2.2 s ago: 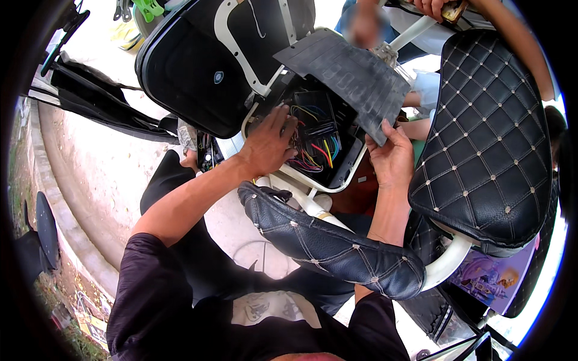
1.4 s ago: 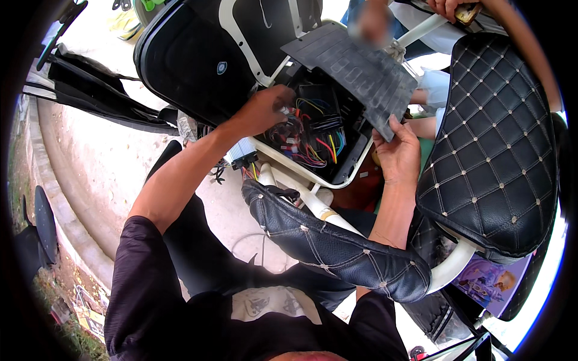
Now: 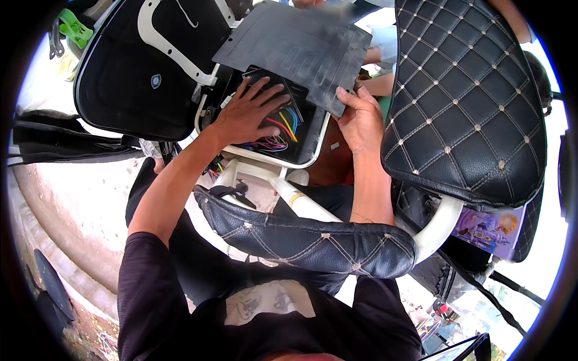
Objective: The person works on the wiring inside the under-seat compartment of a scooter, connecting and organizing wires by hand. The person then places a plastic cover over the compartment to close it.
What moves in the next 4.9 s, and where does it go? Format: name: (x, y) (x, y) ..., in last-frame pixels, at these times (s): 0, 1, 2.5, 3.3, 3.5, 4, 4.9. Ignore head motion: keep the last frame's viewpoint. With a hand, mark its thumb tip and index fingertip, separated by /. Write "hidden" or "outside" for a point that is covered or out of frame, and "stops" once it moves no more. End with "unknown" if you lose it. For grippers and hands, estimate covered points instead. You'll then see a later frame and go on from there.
dark grey plastic cover panel: (298, 51) (265, 117) (265, 97) (267, 91) (269, 86) (290, 88) (284, 91)
bundle of multicoloured wires: (273, 129) hidden (231, 138) stops
left hand: (276, 133)/(286, 96) (212, 146)/(207, 127) (215, 116)/(211, 97) (206, 97)/(214, 91) (203, 86)/(215, 83) (214, 150)/(220, 125) (249, 144)/(254, 120)
right hand: (341, 88)/(341, 73) (302, 152)/(309, 137) (299, 122)/(309, 124) (321, 108)/(320, 107) (324, 103)/(321, 101) (342, 102)/(337, 100) (330, 115)/(328, 109)

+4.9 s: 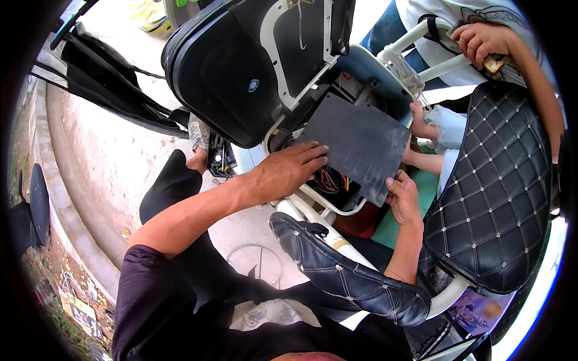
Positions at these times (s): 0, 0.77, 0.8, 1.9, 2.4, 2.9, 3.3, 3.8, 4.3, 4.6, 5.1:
dark grey plastic cover panel: (356, 142) (339, 121) (341, 121) (338, 127) (333, 144) (333, 145) (334, 146) (330, 144) (335, 147) stops
left hand: (310, 177)/(324, 158) (307, 129)/(308, 130) (308, 129)/(309, 129) (311, 90)/(312, 82) (317, 133)/(323, 106) (319, 137)/(320, 108) (314, 132)/(317, 111) (311, 137)/(315, 114) (322, 147)/(322, 118) stops
right hand: (385, 177)/(383, 169) (342, 171)/(347, 157) (343, 170)/(346, 158) (376, 161)/(388, 149) (350, 173)/(368, 158) (351, 171)/(371, 158) (348, 172)/(371, 155) (336, 173)/(361, 152) (340, 178)/(366, 158) stops

